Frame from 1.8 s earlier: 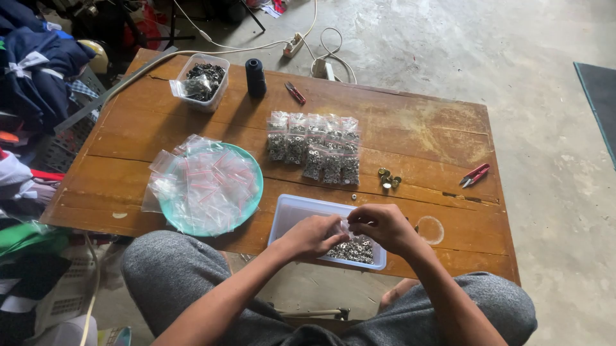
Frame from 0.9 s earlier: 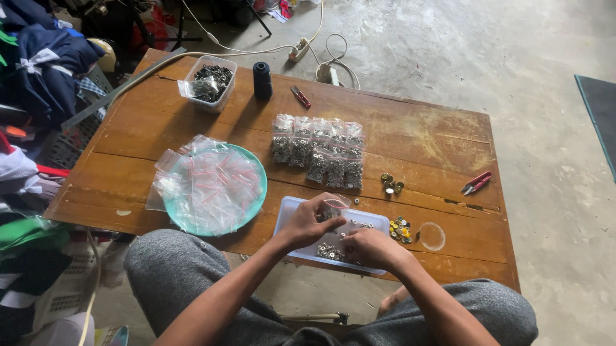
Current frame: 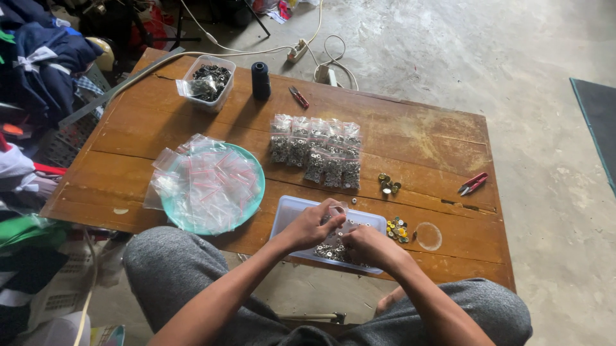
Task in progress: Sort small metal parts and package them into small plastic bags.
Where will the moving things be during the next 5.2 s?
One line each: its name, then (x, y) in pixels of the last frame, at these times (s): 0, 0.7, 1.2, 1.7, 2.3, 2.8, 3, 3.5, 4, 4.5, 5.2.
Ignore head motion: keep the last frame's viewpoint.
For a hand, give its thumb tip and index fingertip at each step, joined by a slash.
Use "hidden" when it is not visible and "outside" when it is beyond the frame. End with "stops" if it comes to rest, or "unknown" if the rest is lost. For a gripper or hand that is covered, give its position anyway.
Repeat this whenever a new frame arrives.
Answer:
small clear zip bag: (334, 217) (344, 228) (343, 230) (345, 232) (341, 227) (336, 224) (328, 213) (331, 219) (334, 228) (340, 239) (341, 236)
left hand: (345, 217)/(343, 215) (344, 234)/(343, 218) (343, 237)/(341, 223) (345, 238)/(343, 226) (346, 233)/(345, 230) (345, 237)/(347, 226) (342, 222)/(340, 215) (348, 228)/(341, 221) (346, 240)/(338, 229) (343, 250)/(334, 237) (348, 246)/(335, 243)
right hand: (354, 255)/(347, 251) (362, 235)/(357, 234) (358, 231)/(351, 224) (356, 229)/(347, 221) (349, 239)/(346, 227) (360, 219)/(354, 209) (352, 233)/(346, 226) (349, 260)/(349, 257) (355, 250)/(352, 249) (365, 230)/(346, 229) (355, 228)/(345, 220)

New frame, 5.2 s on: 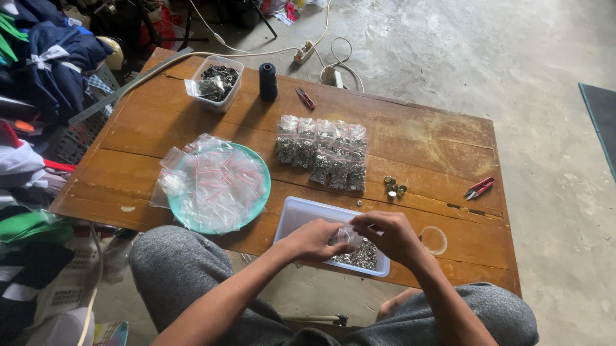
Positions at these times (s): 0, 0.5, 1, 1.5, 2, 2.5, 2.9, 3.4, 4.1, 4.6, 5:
left hand: (353, 248)/(340, 244) (342, 252)/(345, 238) (354, 254)/(350, 232) (354, 242)/(345, 236) (352, 243)/(344, 238) (353, 243)/(341, 234) (347, 245)/(337, 232) (357, 247)/(343, 236) (364, 245)/(353, 244) stops
right hand: (359, 230)/(350, 222) (349, 261)/(351, 252) (349, 254)/(360, 256) (342, 254)/(352, 255) (338, 275)/(346, 265) (364, 259)/(361, 255) (363, 243)/(355, 237) (360, 234)/(351, 223) (363, 228)/(357, 221) (357, 238)/(354, 228) (358, 236)/(356, 232)

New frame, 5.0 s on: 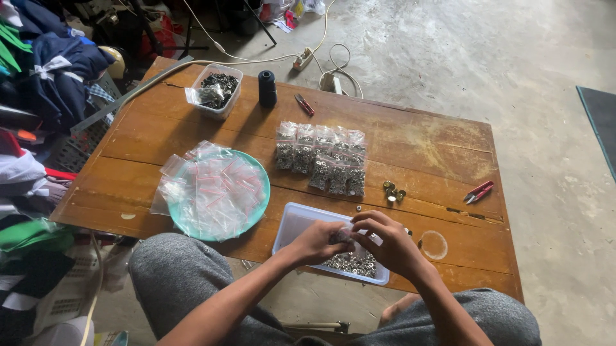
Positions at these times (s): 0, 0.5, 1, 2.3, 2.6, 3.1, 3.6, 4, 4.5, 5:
small clear zip bag: (344, 235) (340, 222) (344, 224) (335, 224) (339, 228) (344, 241) (347, 242) (342, 233) (341, 231) (338, 219)
left hand: (352, 249)/(349, 243) (357, 237)/(349, 225) (353, 235)/(347, 224) (351, 228)/(344, 220) (352, 234)/(346, 224) (351, 250)/(347, 238) (355, 251)/(349, 242) (355, 242)/(346, 240) (351, 245)/(349, 228) (347, 233)/(350, 217)
right hand: (355, 237)/(353, 233) (361, 249)/(355, 239) (340, 260)/(346, 263) (358, 257)/(354, 254) (360, 249)/(353, 243) (362, 238)/(352, 231) (361, 240)/(351, 230) (366, 233)/(358, 224) (334, 261)/(348, 269) (346, 286)/(339, 272)

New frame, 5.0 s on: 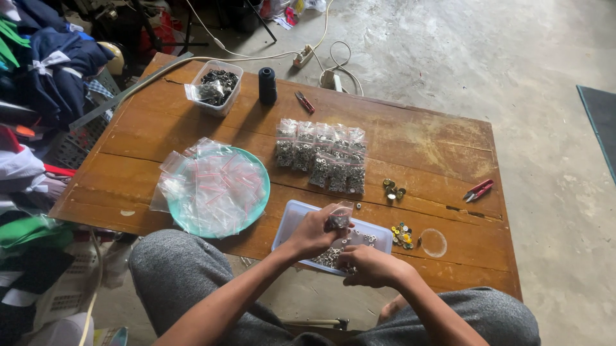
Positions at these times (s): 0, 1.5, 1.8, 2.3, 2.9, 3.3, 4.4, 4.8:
small clear zip bag: (338, 218) (343, 236) (342, 237) (350, 237) (336, 218) (339, 222) (333, 216) (333, 215)
left hand: (348, 232)/(350, 216) (354, 246)/(346, 235) (360, 247)/(351, 239) (348, 255)/(351, 235) (349, 236)/(342, 220) (347, 237)/(340, 225) (344, 229)/(338, 221) (345, 228)/(335, 219)
right hand: (346, 285)/(339, 271) (353, 236)/(344, 227) (354, 237)/(347, 226) (365, 220)/(357, 211) (353, 253)/(348, 250) (345, 249)/(353, 246) (328, 249)/(342, 264) (341, 233)/(355, 251)

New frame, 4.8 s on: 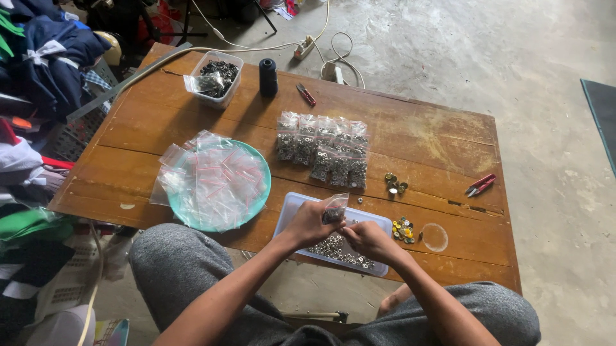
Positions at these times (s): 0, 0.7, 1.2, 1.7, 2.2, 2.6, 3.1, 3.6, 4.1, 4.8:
small clear zip bag: (334, 210) (331, 206) (335, 212) (337, 218) (345, 225) (345, 222) (327, 208) (318, 209) (319, 214) (333, 217)
left hand: (346, 224)/(336, 215) (346, 213)/(335, 201) (350, 218)/(339, 209) (350, 226)/(341, 215) (351, 235)/(346, 220) (354, 229)/(346, 221) (339, 213)/(329, 208) (329, 212)/(317, 210) (332, 217)/(322, 213) (347, 224)/(337, 217)
right hand: (342, 229)/(356, 247) (351, 249)/(348, 248) (365, 232)/(358, 232) (363, 234)/(355, 229) (365, 221)/(354, 207) (369, 211)/(358, 203) (345, 254)/(329, 250) (367, 239)/(353, 230) (348, 252)/(354, 247) (358, 251)/(354, 247)

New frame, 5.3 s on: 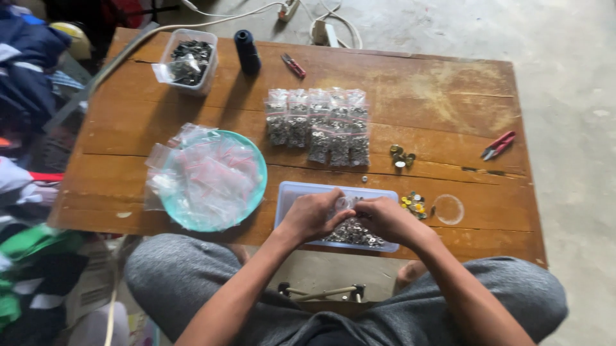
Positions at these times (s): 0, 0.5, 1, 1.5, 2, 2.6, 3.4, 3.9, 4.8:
small clear zip bag: (342, 205) (340, 211) (340, 214) (340, 214) (342, 217) (341, 217) (348, 216) (339, 203) (328, 193)
left hand: (349, 214)/(341, 199) (344, 222)/(336, 207) (346, 229)/(336, 213) (339, 228)/(339, 206) (340, 231)/(340, 215) (347, 230)/(342, 220) (349, 234)/(346, 218) (345, 219)/(340, 206) (342, 204)/(333, 193)
right hand: (362, 222)/(359, 219) (364, 225)/(361, 222) (355, 218)/(345, 215) (355, 214)/(345, 208) (353, 219)/(343, 213) (356, 218)/(343, 211) (364, 201)/(355, 193) (345, 236)/(345, 221) (341, 229)/(347, 234)

